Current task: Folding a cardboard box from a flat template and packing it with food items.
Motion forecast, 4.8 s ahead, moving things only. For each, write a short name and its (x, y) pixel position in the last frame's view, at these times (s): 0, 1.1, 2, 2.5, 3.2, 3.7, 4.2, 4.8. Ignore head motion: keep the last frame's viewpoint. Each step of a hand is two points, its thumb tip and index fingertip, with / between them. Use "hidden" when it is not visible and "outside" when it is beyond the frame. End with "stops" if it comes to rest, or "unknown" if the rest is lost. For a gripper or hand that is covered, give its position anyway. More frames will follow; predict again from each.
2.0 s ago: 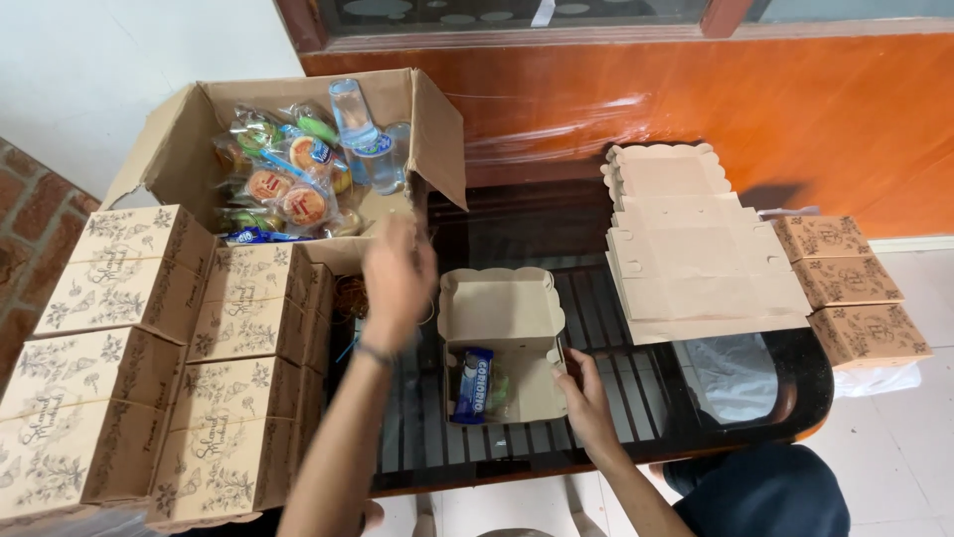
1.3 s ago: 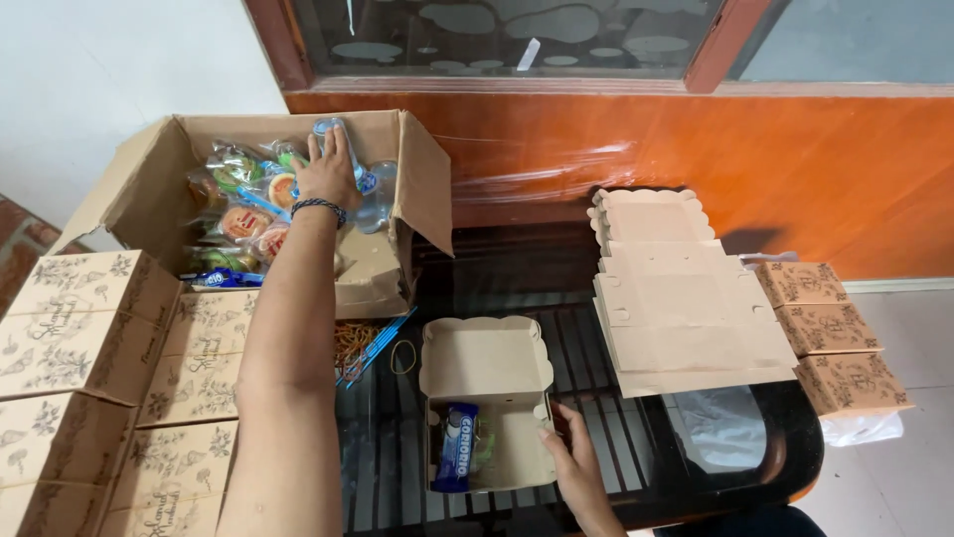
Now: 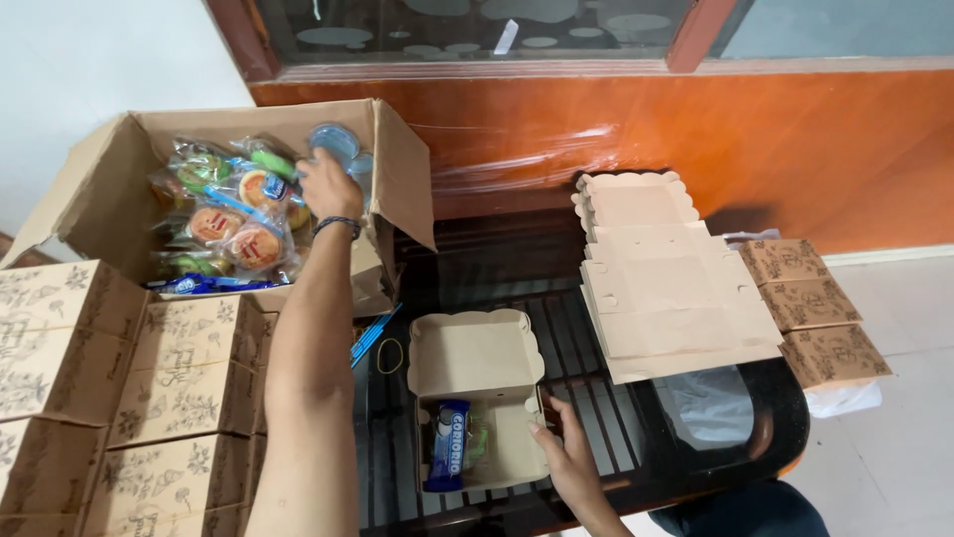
sealed plastic water cup: (334, 148) (455, 460) (520, 457) (522, 453) (517, 466) stops
left hand: (326, 181)/(322, 161) (500, 435)/(419, 376) (542, 435)/(501, 409) (517, 426)/(483, 400) (366, 363)/(361, 356) (378, 348)/(377, 349) (375, 353)/(373, 352) (393, 336)/(394, 338)

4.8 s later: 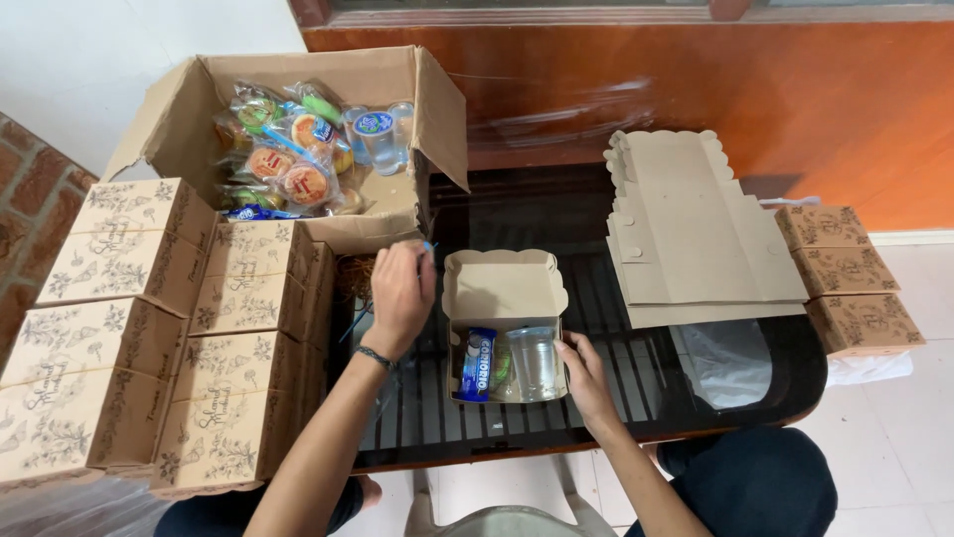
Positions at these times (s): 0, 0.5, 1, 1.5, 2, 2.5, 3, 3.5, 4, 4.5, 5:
floral kraft snack box: (505, 333) (505, 333) (505, 333) (509, 336) (513, 351) (514, 353) (516, 361) (512, 363) (511, 356) (505, 340) (505, 337)
blue drinking straw: (425, 251) (526, 344) (517, 353) (498, 363) (498, 363) (498, 363) (498, 363) hidden hidden hidden hidden
left hand: (429, 255)/(429, 257) (502, 348)/(503, 357) (508, 358)/(506, 349) (459, 341)/(443, 315) (447, 338)/(456, 318) (442, 337)/(458, 323) (444, 348)/(459, 321) (434, 402)/(458, 321) (461, 408)/(453, 321) (459, 388)/(453, 317) (464, 382)/(447, 317)
right hand: (556, 341)/(550, 333) (555, 340)/(548, 331) (559, 340)/(554, 330) (557, 310)/(555, 295) (568, 321)/(561, 315) (576, 322)/(562, 312) (573, 335)/(557, 319) (578, 390)/(554, 322) (558, 400)/(563, 311) (568, 377)/(545, 318) (567, 375)/(562, 310)

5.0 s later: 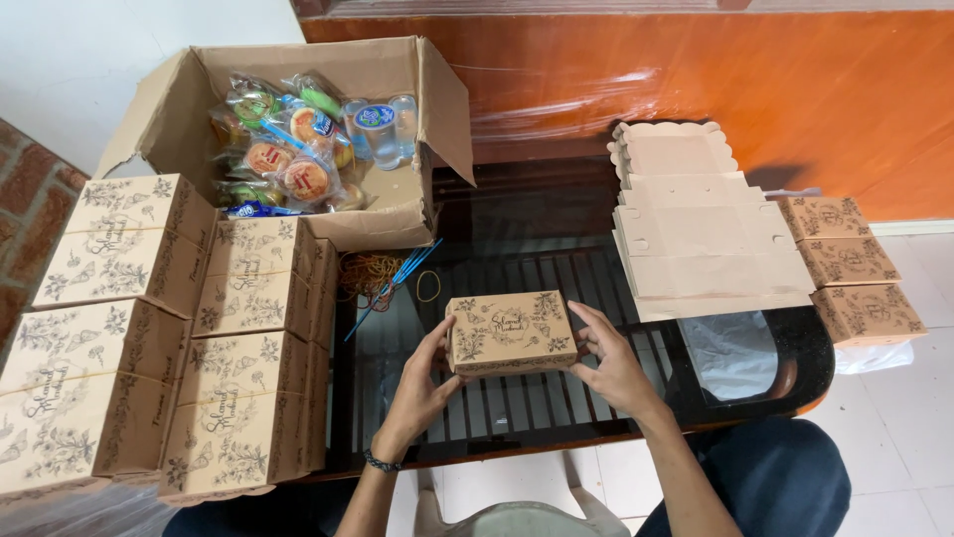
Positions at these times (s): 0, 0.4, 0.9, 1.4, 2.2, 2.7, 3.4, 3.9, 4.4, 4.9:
yellow rubber band: (429, 285) (429, 285) (429, 285) (429, 285) (429, 285) (429, 285) (429, 285) (426, 281) (577, 324) (577, 331)
left hand: (470, 378)/(452, 313) (472, 381)/(468, 328) (478, 372)/(459, 321) (472, 375)/(460, 330) (514, 347)/(504, 304) (462, 337)/(447, 301) (427, 296)/(424, 291) (422, 286)/(417, 282) (562, 326)/(567, 314) (559, 330)/(561, 335)
right hand: (574, 370)/(569, 304) (565, 368)/(556, 324) (554, 368)/(555, 321) (553, 373)/(560, 331) (517, 358)/(520, 321) (554, 334)/(563, 295) (600, 320)/(608, 292) (604, 321)/(615, 292) (574, 338)/(583, 302) (577, 332)/(584, 321)

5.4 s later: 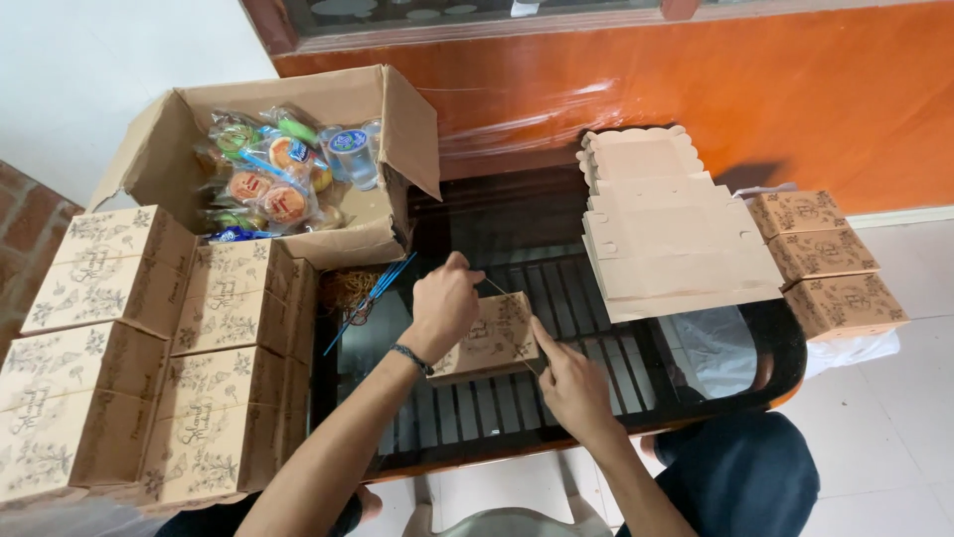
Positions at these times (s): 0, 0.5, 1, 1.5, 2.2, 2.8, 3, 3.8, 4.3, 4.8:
floral kraft snack box: (486, 337) (486, 338) (482, 348) (476, 349) (480, 342) (475, 366) (466, 364) (461, 346) (451, 346) (459, 347)
yellow rubber band: (504, 294) (519, 295) (528, 308) (522, 295) (520, 292) (488, 319) (471, 336) (472, 321) (467, 319) (471, 330)
left hand: (471, 291)/(478, 283) (489, 284)/(489, 286) (495, 305)/(493, 318) (489, 298)/(505, 279) (466, 315)/(500, 285) (450, 330)/(466, 321) (440, 332)/(456, 327) (445, 355)/(440, 318) (447, 366)/(437, 318) (450, 366)/(446, 337)
right hand: (554, 370)/(535, 316) (509, 395)/(544, 318) (495, 384)/(543, 322) (503, 368)/(550, 302) (521, 364)/(546, 294) (526, 347)/(509, 328) (520, 340)/(511, 325) (510, 338)/(510, 312) (520, 350)/(512, 317) (526, 353)/(516, 335)

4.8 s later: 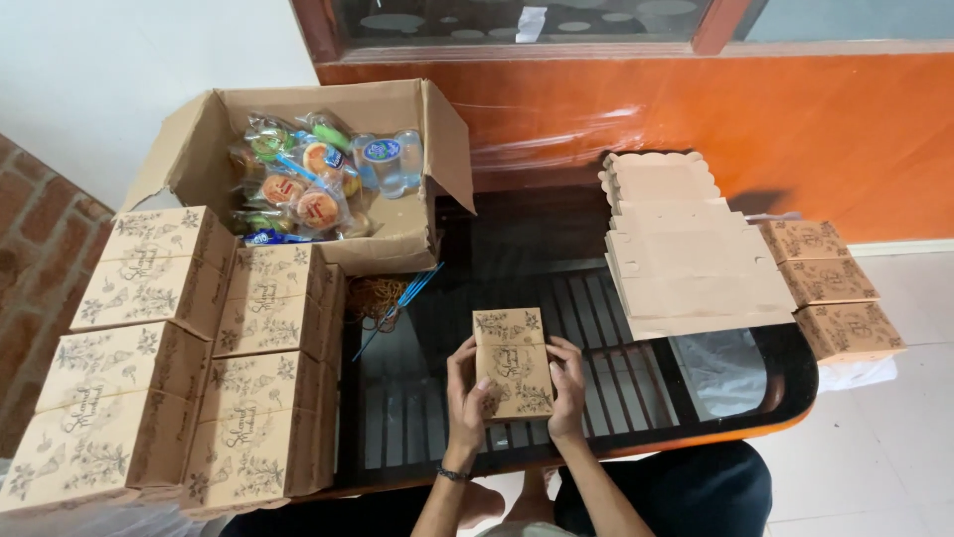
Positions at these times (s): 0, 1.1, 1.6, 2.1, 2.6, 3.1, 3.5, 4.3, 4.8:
yellow rubber band: (510, 345) (511, 349) (513, 351) (513, 362) (514, 363) (516, 360) (514, 360) (512, 368) (512, 368)
left hand: (487, 379)/(480, 350) (489, 379)/(479, 361) (480, 372)/(480, 357) (480, 377)/(476, 365) (487, 383)/(473, 377) (493, 374)/(475, 376) (491, 350)/(474, 348) (490, 342)/(482, 357) (482, 338)/(483, 357)
right hand: (557, 368)/(545, 350) (554, 372)/(545, 348) (559, 368)/(546, 359) (554, 370)/(555, 383) (555, 370)/(546, 362) (547, 361)/(543, 349) (535, 355)/(539, 354) (529, 366)/(535, 357) (532, 368)/(539, 354)

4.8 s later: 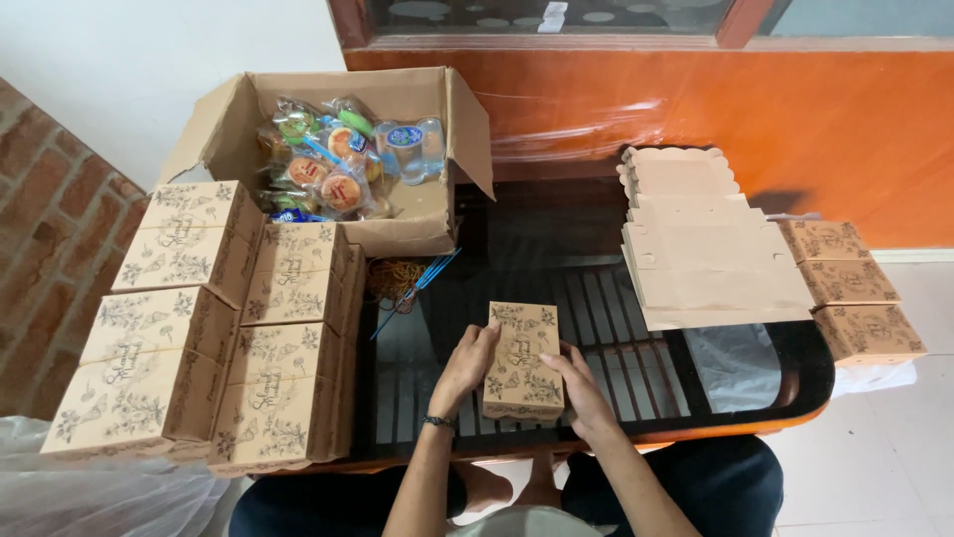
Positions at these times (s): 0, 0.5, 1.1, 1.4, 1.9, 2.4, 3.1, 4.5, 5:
floral kraft snack box: (523, 359) (487, 334) (253, 377) (237, 381) stops
yellow rubber band: (523, 355) (491, 328) (241, 378) (220, 383) (227, 377) stops
left hand: (495, 324)/(495, 343) (455, 362)/(461, 349) (459, 361)/(471, 353) (461, 361)/(474, 354) (463, 357)/(476, 352) (470, 356)/(478, 350) (476, 358)/(482, 350) stops
right hand: (544, 354)/(551, 342) (516, 332)/(518, 315) (270, 369)/(322, 319) (243, 375)/(310, 328) (288, 364)/(318, 343) (641, 305)/(673, 275) (653, 307)/(678, 274) (663, 304)/(679, 276) (681, 288)/(685, 270)

